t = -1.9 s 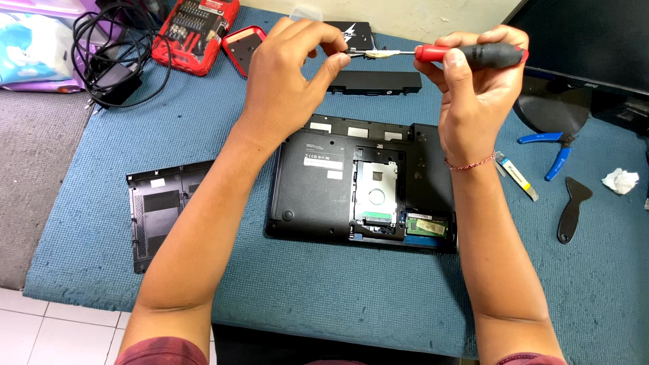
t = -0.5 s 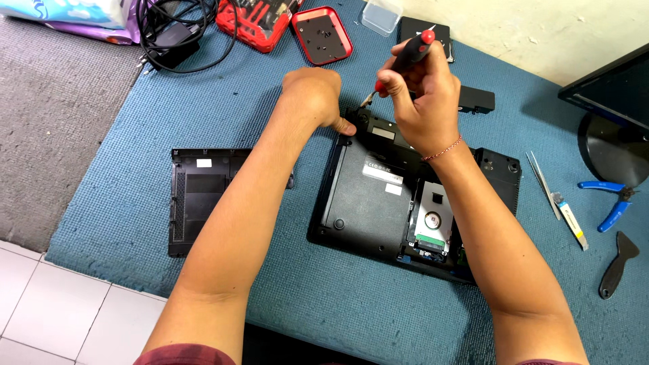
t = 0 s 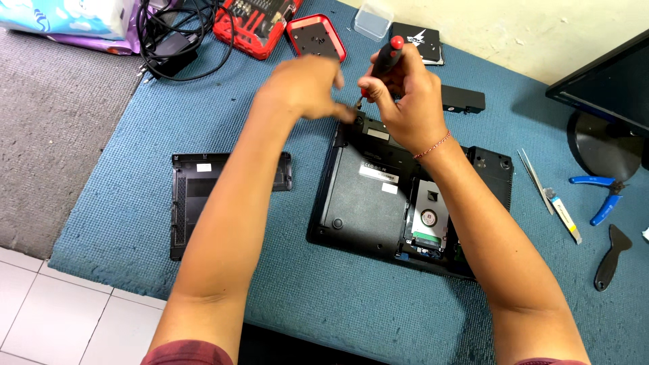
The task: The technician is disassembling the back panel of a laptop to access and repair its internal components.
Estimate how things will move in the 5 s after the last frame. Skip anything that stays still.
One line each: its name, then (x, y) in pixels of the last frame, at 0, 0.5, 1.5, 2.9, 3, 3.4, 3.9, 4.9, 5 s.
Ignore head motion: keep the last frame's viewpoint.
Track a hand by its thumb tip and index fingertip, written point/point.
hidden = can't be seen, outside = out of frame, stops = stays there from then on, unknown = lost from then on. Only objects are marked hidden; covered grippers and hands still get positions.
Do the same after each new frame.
left hand: (353, 122)/(338, 87) (403, 45)/(406, 45) (384, 37)/(415, 34) (385, 46)/(422, 35) (387, 38)/(420, 37) (399, 48)/(417, 29) (386, 19)/(409, 10) (404, 24)/(409, 8) (405, 29)/(411, 8)
right hand: (362, 79)/(377, 64) (352, 76)/(376, 44) (367, 86)/(364, 71) (364, 86)/(370, 73) (366, 85)/(370, 79) (351, 93)/(375, 80) (353, 92)/(372, 84) (366, 87)/(386, 78) (363, 89)/(386, 81)

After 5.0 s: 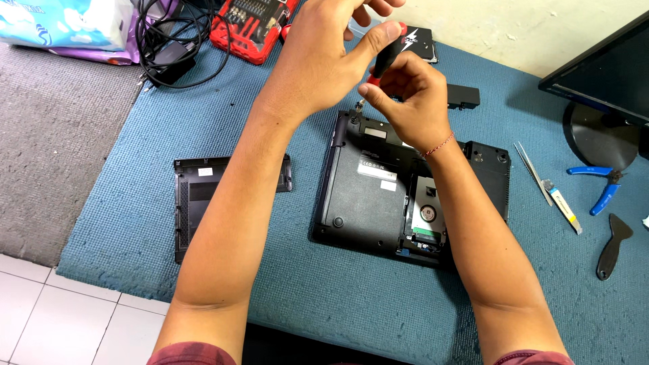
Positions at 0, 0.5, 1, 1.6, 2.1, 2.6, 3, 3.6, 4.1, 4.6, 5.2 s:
left hand: (395, 29)/(400, 9) (407, 52)/(407, 27) (399, 47)/(410, 33) (411, 53)/(412, 32) (400, 53)/(407, 25) (397, 31)/(410, 28) (398, 35)/(408, 25) (399, 45)/(403, 36) (391, 40)/(408, 46) (395, 51)/(416, 29) (393, 25)/(410, 21)
right hand: (358, 89)/(380, 80) (358, 90)/(372, 81) (358, 95)/(371, 70) (360, 90)/(377, 76) (360, 85)/(378, 72) (364, 85)/(378, 74) (361, 87)/(382, 62) (360, 86)/(386, 88) (366, 82)/(370, 76) (363, 85)/(382, 77) (371, 80)/(389, 77)

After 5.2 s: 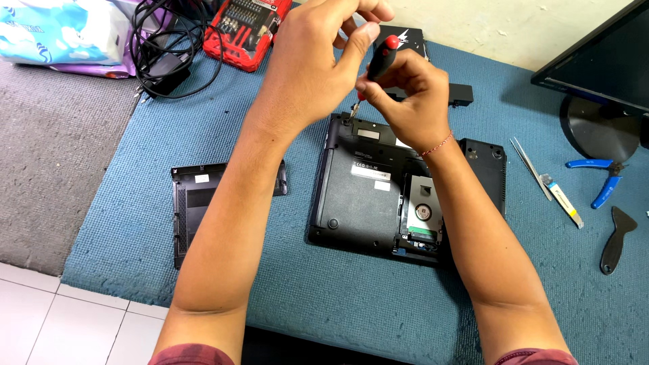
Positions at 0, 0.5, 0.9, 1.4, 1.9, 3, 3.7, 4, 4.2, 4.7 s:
left hand: (370, 29)/(387, 24) (382, 38)/(390, 29) (410, 74)/(404, 42) (406, 72)/(405, 36) (379, 53)/(402, 62) (387, 61)/(387, 35) (393, 71)/(403, 46) (379, 67)/(407, 51) (375, 62)/(420, 44) (379, 55)/(410, 53)
right hand: (356, 83)/(375, 79) (354, 86)/(369, 84) (358, 88)/(377, 80) (356, 89)/(374, 91) (357, 92)/(361, 91) (348, 91)/(364, 74) (362, 89)/(372, 98) (346, 98)/(358, 72) (354, 97)/(362, 86) (361, 92)/(356, 78)

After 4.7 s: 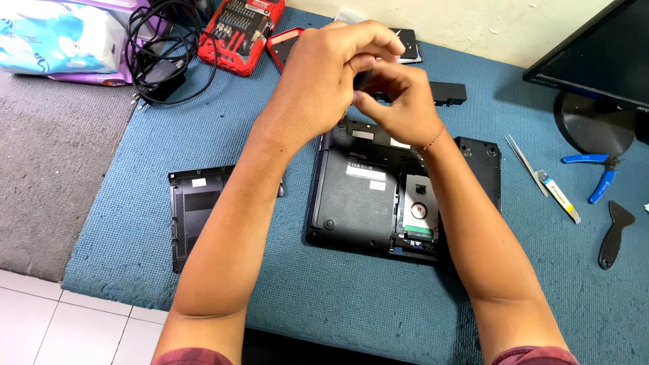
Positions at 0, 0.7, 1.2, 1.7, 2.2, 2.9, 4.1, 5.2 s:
red and black screwdriver: (360, 81) (358, 80) (360, 86) (362, 82) (364, 79) (361, 78) (424, 40) (433, 36)
left hand: (368, 57)/(398, 54) (364, 52)/(395, 52) (366, 69)/(389, 46) (386, 72)/(386, 48) (350, 59)/(382, 44) (373, 69)/(380, 38) (353, 41)/(354, 42) (349, 45)/(349, 40)
right hand: (354, 94)/(349, 80) (350, 94)/(357, 92) (343, 93)/(351, 69) (347, 93)/(362, 94) (350, 92)/(368, 97) (348, 94)/(354, 80) (414, 37)/(426, 34) (445, 26)/(452, 23)

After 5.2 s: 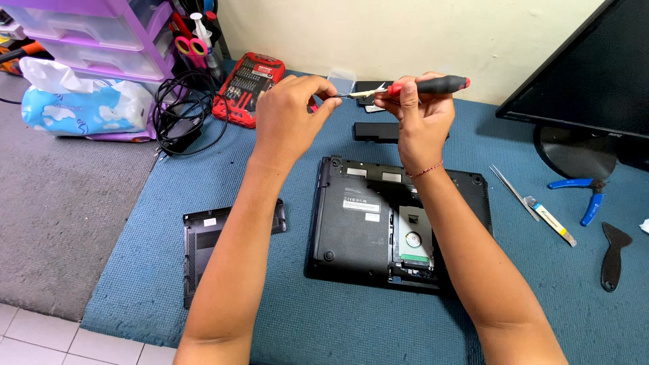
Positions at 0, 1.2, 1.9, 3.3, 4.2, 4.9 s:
red and black screwdriver: (404, 89) (336, 150) (336, 152) (336, 153) (335, 158) (340, 158)
left hand: (333, 101)/(333, 97) (359, 125)/(341, 116) (352, 135)/(347, 122) (339, 128)/(348, 121) (344, 145)/(354, 136) (364, 153)/(348, 127)
right hand: (412, 82)/(418, 78) (324, 165)/(335, 141) (328, 165)/(337, 159) (328, 167)/(333, 155) (327, 180)/(331, 143) (318, 178)/(346, 162)

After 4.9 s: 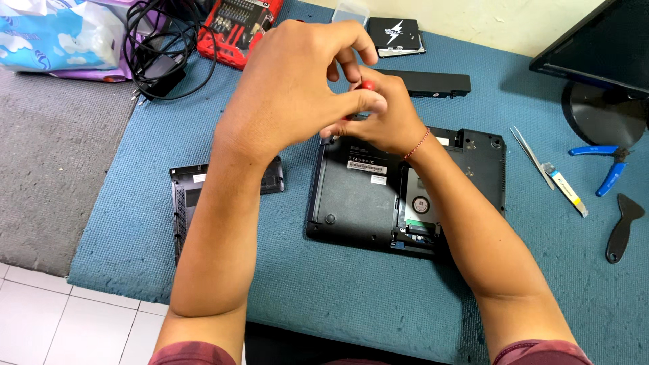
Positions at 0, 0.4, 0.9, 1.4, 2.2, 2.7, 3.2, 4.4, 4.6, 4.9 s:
red and black screwdriver: (352, 109) (347, 100) (346, 111) (344, 107) (341, 106) (351, 88) (413, 39) (433, 19) stops
left hand: (384, 105)/(366, 69) (335, 83)/(368, 85) (363, 91)/(380, 82) (372, 88)/(356, 67) (345, 91)/(368, 83) (367, 77)/(371, 64) (334, 77)/(340, 75) (360, 22)/(342, 14) (365, 22)/(346, 14) (366, 21)/(348, 16)
right hand: (323, 133)/(356, 114) (336, 118)/(338, 118) (321, 140)/(330, 102) (329, 128)/(340, 109) (334, 127)/(341, 110) (339, 107)/(361, 101) (411, 30)/(408, 39) (462, 13)/(461, 11) (460, 15)/(460, 11) (460, 12)/(445, 22)

